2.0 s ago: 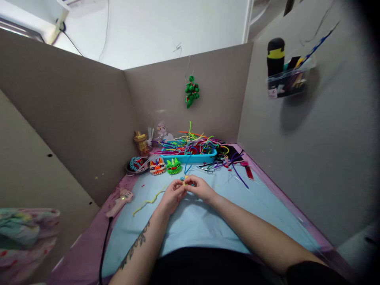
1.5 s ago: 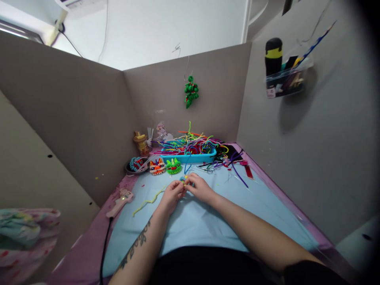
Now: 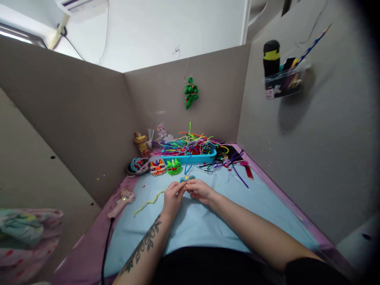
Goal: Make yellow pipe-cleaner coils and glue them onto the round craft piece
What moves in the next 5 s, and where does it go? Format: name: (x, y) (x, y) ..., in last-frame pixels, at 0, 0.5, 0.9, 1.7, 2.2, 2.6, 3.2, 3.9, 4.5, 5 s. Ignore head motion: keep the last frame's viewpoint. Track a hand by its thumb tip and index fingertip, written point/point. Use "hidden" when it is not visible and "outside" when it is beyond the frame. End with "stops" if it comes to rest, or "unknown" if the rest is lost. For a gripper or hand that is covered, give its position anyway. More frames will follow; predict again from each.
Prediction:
left hand: (186, 188)/(188, 183) (184, 187)/(187, 184) (186, 188)/(187, 182) (182, 186)/(184, 187) (183, 186)/(184, 189) (183, 186)/(184, 191) (183, 186)/(184, 190) (181, 185)/(182, 189) (181, 184)/(182, 186) (182, 186)/(182, 191)

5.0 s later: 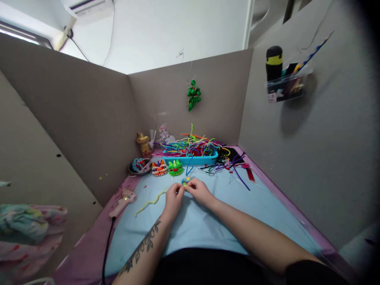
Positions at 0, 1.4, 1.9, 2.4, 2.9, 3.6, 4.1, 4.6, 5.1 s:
long yellow pipe cleaner: (150, 203) (150, 203) (150, 203) (150, 203) (150, 203) (158, 188) (172, 188) (174, 189) (176, 187)
left hand: (184, 187)/(184, 192) (185, 188)/(188, 187) (186, 189)/(187, 185) (186, 189)/(188, 188) (173, 182)/(172, 175) (158, 182)/(160, 184) (170, 188)/(172, 187) (172, 189)/(175, 189) (173, 190)/(175, 190)
right hand: (186, 186)/(188, 191) (185, 185)/(189, 189) (186, 185)/(188, 188) (186, 188)/(189, 189) (196, 174)/(198, 177) (171, 197)/(170, 198) (177, 186)/(175, 188) (177, 189)/(177, 192) (178, 180)/(175, 186)

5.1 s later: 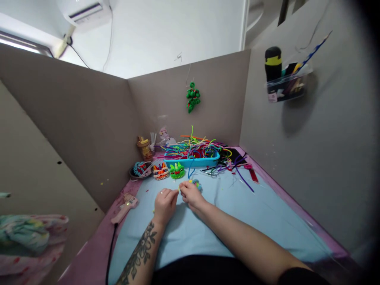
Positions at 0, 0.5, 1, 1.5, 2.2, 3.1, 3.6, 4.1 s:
right hand: (180, 184)/(178, 190) (180, 193)/(179, 195) (179, 185)/(179, 192) (180, 193)/(179, 195) (177, 184)/(178, 190) (183, 191)/(181, 193) (181, 186)/(181, 188) (178, 187)/(178, 187)

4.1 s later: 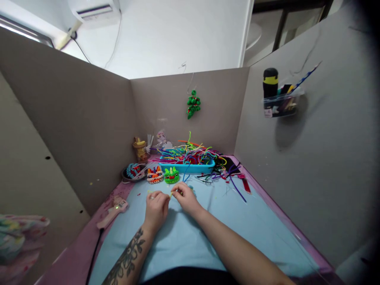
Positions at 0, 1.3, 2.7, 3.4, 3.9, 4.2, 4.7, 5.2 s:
right hand: (173, 193)/(172, 193) (174, 199)/(173, 201) (172, 193)/(172, 197) (175, 198)/(174, 200) (172, 194)/(174, 197) stops

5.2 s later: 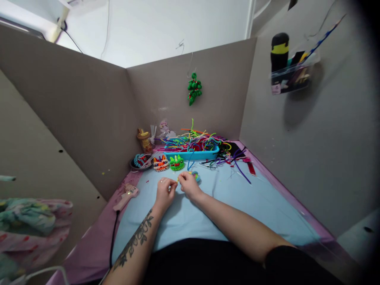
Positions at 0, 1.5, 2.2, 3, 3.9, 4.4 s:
long yellow pipe cleaner: (178, 182) (170, 190) (161, 174) (168, 179) (166, 180) (164, 180)
small metal scissors: (209, 165) hidden (195, 166) (175, 193) stops
left hand: (175, 184)/(176, 187) (167, 188)/(168, 192) (158, 177)/(161, 179) (164, 180)/(166, 183) stops

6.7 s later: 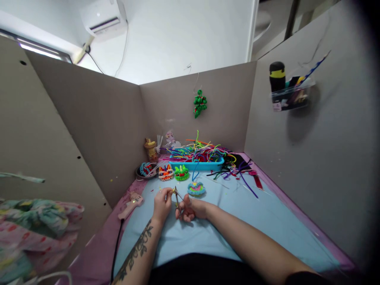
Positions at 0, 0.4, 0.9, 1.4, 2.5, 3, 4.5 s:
long yellow pipe cleaner: (173, 190) (172, 189) (153, 191) (155, 191) (161, 189) stops
small metal scissors: (179, 200) (179, 200) (194, 178) (209, 178) stops
small yellow pipe-cleaner coil: hidden hidden (174, 191) hidden (189, 191) stops
left hand: (171, 191)/(173, 192) (171, 191)/(173, 192) (166, 188)/(169, 187) (175, 187)/(173, 187) (187, 190)/(190, 187) (187, 190)/(189, 191) (189, 191)/(188, 187)
right hand: (182, 191)/(179, 218) (181, 198)/(183, 213) (189, 184)/(189, 189) (211, 181)/(214, 182) (189, 188)/(190, 185) (188, 189)/(191, 185) (189, 186)/(194, 187)

